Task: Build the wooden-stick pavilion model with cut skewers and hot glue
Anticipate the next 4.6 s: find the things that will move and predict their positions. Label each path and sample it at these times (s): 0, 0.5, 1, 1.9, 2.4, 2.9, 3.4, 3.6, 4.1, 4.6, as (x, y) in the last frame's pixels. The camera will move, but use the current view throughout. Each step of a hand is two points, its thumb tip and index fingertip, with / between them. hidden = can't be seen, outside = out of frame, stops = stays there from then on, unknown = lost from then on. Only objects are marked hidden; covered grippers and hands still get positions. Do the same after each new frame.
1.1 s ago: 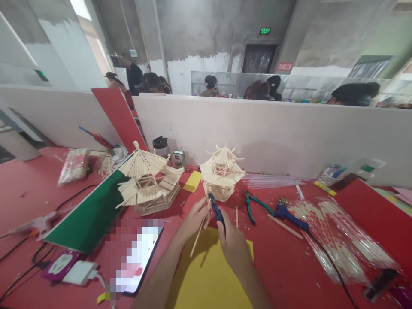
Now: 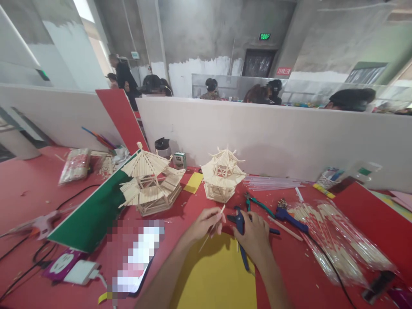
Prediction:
wooden skewer: (212, 229) (220, 230) (220, 237) (220, 228) (216, 234) (221, 242) (226, 197) (223, 185) stops
left hand: (223, 213)/(224, 223) (229, 227)/(229, 237) (232, 224)/(230, 233) (230, 225)/(230, 235) (232, 225)/(231, 235) (234, 229)/(232, 240) (234, 185)/(233, 194) (230, 172)/(231, 176) (228, 175)/(229, 174) (227, 176)/(230, 172)
right hand: (237, 225)/(240, 212) (235, 219)/(233, 223) (234, 218)/(232, 224) (233, 218)/(232, 222) (230, 219)/(230, 221) (239, 216)/(238, 221) (239, 178)/(238, 177) (247, 164)/(245, 164) (238, 162)/(236, 162) (233, 164)/(229, 162)

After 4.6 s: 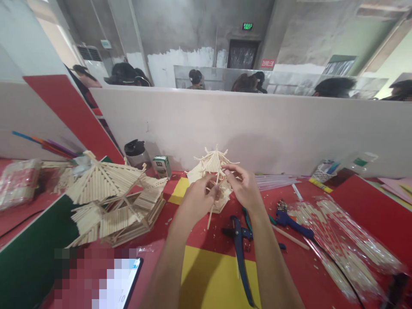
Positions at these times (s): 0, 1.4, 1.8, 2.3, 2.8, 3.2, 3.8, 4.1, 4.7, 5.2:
wooden skewer: (213, 200) (211, 214) (202, 255) (205, 263) (205, 256) (204, 258) (204, 261) stops
blue-handled cutters: (239, 245) (239, 245) (239, 240) (244, 235) (213, 232) (212, 236) stops
left hand: (219, 187)/(223, 181) (219, 199)/(219, 203) (221, 236)/(218, 237) (213, 243)/(209, 250) (207, 231)/(209, 237) (207, 234)/(208, 239) stops
right hand: (227, 171)/(221, 168) (245, 172)/(238, 172) (234, 246)/(244, 216) (247, 253)/(246, 231) (217, 243)/(209, 224) (219, 250)/(212, 229) (219, 250)/(211, 230) stops

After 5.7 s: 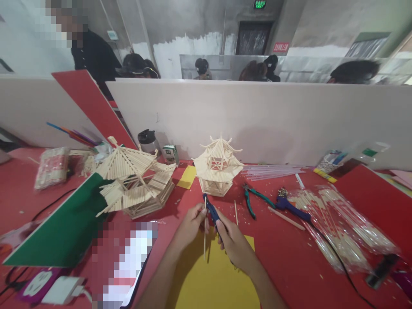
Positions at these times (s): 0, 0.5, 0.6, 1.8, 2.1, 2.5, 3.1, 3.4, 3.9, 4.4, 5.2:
right hand: (218, 221)/(214, 208) (219, 220)/(213, 207) (219, 220)/(213, 208) (217, 221)/(214, 206) (225, 214)/(219, 205) (218, 219)/(212, 210) (218, 220)/(210, 213) stops

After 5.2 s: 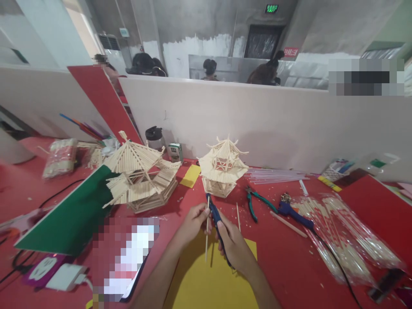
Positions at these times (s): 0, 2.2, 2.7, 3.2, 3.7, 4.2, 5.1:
wooden skewer: (207, 229) (197, 227) (215, 263) (198, 246) (201, 247) (233, 240) (233, 231)
blue-handled cutters: (216, 217) (213, 215) (233, 222) (250, 227) (264, 226) (275, 237) (275, 237)
left hand: (213, 209)/(211, 217) (206, 207)/(205, 215) (229, 238)/(232, 240) (217, 215)/(214, 225) (212, 211)/(214, 215) (214, 214)/(210, 210) (217, 217)/(216, 216)

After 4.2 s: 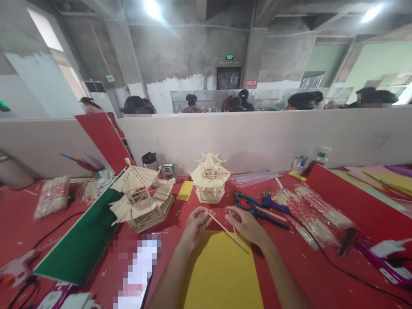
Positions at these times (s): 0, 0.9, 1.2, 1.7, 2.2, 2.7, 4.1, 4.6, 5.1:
wooden skewer: (227, 232) (225, 223) (225, 222) (223, 221) (222, 219) (225, 218) (221, 221) (214, 209) (218, 189)
left hand: (208, 214)/(205, 212) (211, 214)/(211, 215) (210, 213)/(209, 216) (205, 209)/(206, 212) (212, 219)/(210, 221) (209, 216)/(208, 218) (209, 211)/(210, 217) (210, 192)/(212, 196) (222, 183)/(222, 186)
right hand: (229, 216)/(226, 209) (224, 220)/(223, 228) (223, 220)/(216, 221) (222, 220)/(218, 224) (225, 218)/(221, 221) (228, 217)/(223, 220) (221, 221)/(218, 225) (217, 221)/(219, 233) (217, 211)/(217, 220)

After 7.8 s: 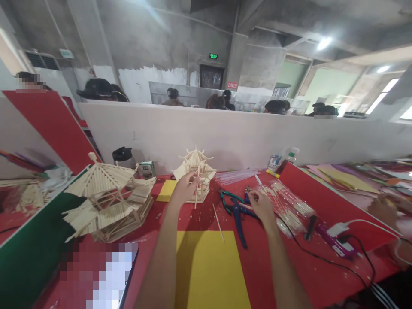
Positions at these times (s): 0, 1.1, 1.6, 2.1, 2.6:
right hand: (250, 195)/(248, 196) (238, 218)/(236, 201) (245, 207)/(242, 205) (245, 207)/(245, 209) (223, 208)/(220, 210)

